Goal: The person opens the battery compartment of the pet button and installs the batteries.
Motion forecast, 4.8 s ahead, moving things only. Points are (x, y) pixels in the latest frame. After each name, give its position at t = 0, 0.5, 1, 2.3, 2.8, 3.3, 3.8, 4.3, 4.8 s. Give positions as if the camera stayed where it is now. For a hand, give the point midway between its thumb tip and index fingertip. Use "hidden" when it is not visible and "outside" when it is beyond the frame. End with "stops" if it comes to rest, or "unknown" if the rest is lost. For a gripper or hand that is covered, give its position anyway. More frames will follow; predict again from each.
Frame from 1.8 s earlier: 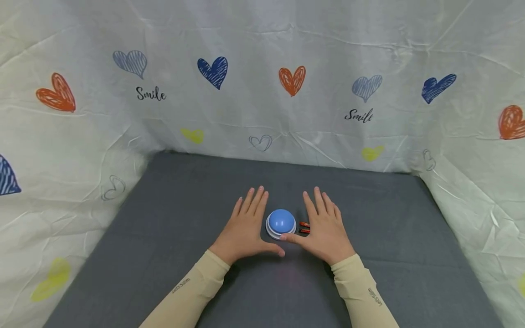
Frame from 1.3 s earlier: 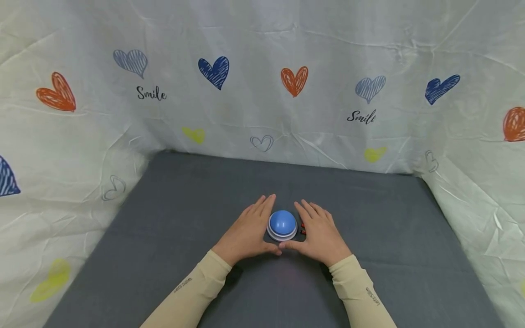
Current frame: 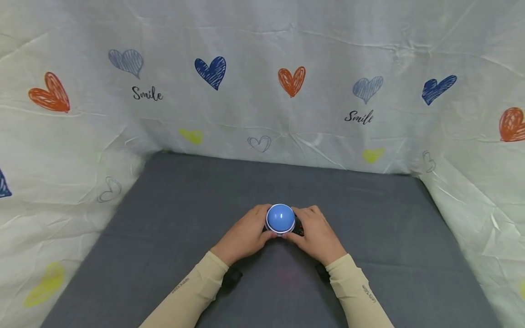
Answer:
blue and white pet button: (281, 220) (278, 218) (278, 218) (277, 229) stops
left hand: (259, 218) (258, 216) (260, 212) (264, 226) stops
right hand: (271, 221) (270, 221) (271, 218) (272, 234) (264, 233) (261, 235) (260, 235) (265, 237) (273, 238)

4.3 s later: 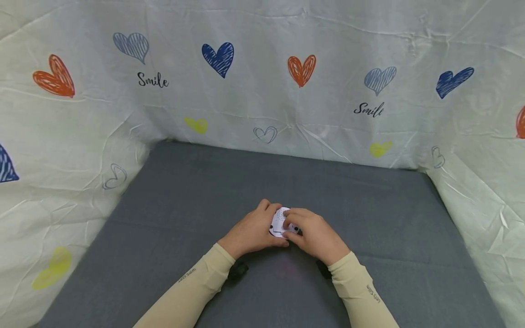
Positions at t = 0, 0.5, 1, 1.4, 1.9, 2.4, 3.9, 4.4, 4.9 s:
orange and black battery: hidden hidden (311, 220) (311, 220) (310, 218) (288, 223) (283, 225) stops
white battery cover: (284, 229) (286, 224) (341, 235) stops
right hand: (270, 230) (277, 230) (326, 237) (305, 221) (293, 217) (273, 222) (277, 218) stops

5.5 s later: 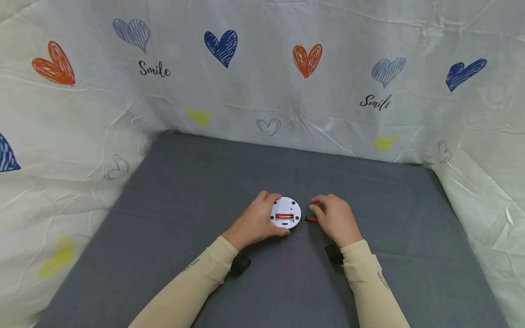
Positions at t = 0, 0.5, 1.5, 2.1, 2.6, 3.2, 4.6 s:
orange and black battery: (312, 220) (311, 221) (282, 217) (287, 218) stops
right hand: (292, 203) (292, 217) (265, 219) (267, 213) (274, 211) (275, 212) (324, 232)

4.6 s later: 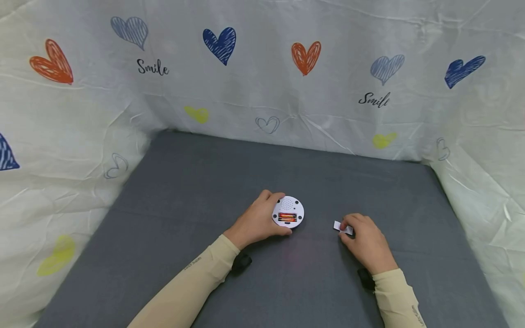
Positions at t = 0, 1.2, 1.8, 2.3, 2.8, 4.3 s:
white battery cover: (343, 228) (283, 218) (284, 217) stops
right hand: (323, 230) (271, 223) (271, 221) (280, 209) (278, 209) (280, 204)

